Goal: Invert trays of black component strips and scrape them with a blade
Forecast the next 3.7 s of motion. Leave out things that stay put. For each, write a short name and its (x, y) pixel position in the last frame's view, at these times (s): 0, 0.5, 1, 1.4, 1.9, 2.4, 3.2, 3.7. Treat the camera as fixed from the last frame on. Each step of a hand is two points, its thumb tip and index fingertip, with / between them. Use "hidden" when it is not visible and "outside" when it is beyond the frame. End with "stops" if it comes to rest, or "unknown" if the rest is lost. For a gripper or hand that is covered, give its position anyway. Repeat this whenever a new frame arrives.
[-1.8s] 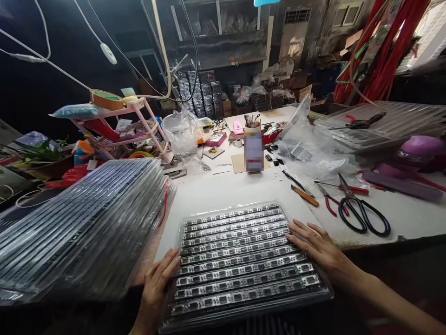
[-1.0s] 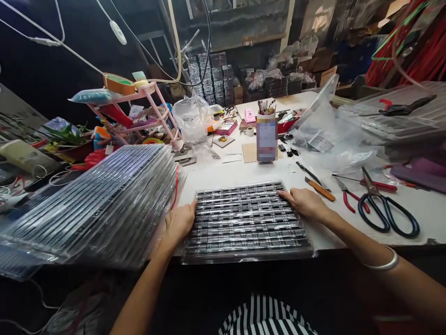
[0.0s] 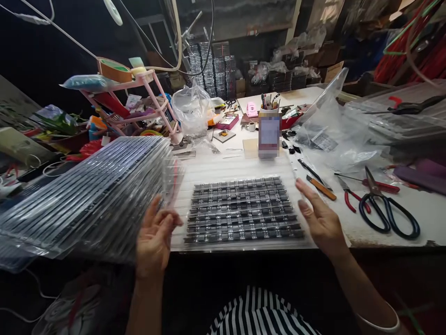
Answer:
clear ribbed plastic tray: (236, 200) (84, 178) (94, 175) stops
left hand: (172, 215)/(162, 196) (110, 215)/(75, 195) (158, 224)/(161, 204) (199, 245)/(183, 214) (196, 242)/(184, 214) (197, 229)/(189, 205) (201, 232)/(192, 206) (208, 246)/(195, 216)
right hand: (298, 203)/(295, 184) (297, 210)/(293, 197) (247, 205)/(239, 199) (287, 201)/(285, 190) (289, 205)/(290, 193) (225, 241)/(230, 205) (210, 270)/(212, 221) (241, 252)/(245, 211)

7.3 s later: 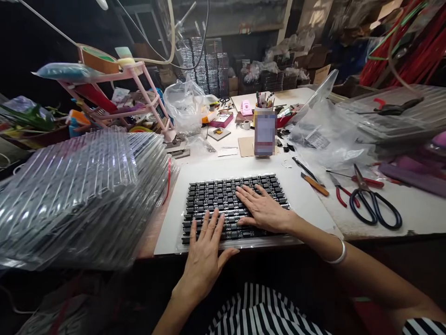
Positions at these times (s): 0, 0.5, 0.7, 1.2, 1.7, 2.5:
left hand: (232, 245)/(224, 214) (197, 242)/(186, 217) (198, 243)/(189, 218) (201, 249)/(194, 222) (200, 248)/(186, 221) (201, 243)/(188, 217)
right hand: (236, 222)/(235, 192) (276, 230)/(281, 199) (262, 246)/(264, 210) (259, 252)/(262, 216) (288, 239)/(301, 208) (275, 239)/(275, 214)

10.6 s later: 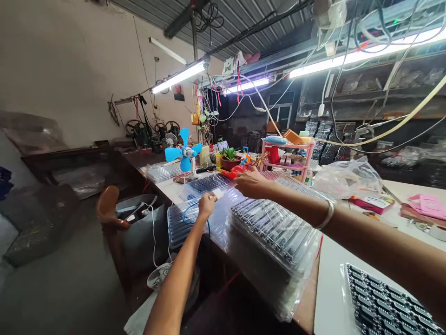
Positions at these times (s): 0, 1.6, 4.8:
blue cable with white socket: (208, 203) (186, 203) (380, 277)
left hand: (219, 194)/(215, 192) (180, 195)/(185, 194) outside
right hand: (237, 187)/(240, 189) (201, 231)/(201, 218) unknown

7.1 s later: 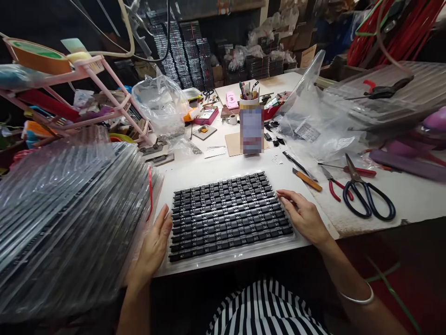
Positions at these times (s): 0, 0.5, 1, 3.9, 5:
clear ribbed plastic tray: (56, 172) (56, 172) (56, 172) (56, 172) (0, 156)
left hand: (170, 218)/(166, 204) (185, 212)/(176, 194) (182, 219)/(172, 200) unknown
right hand: (283, 199)/(276, 192) (284, 200)/(277, 193) (284, 200)/(277, 193) (289, 211)/(283, 203) (291, 210)/(282, 206)

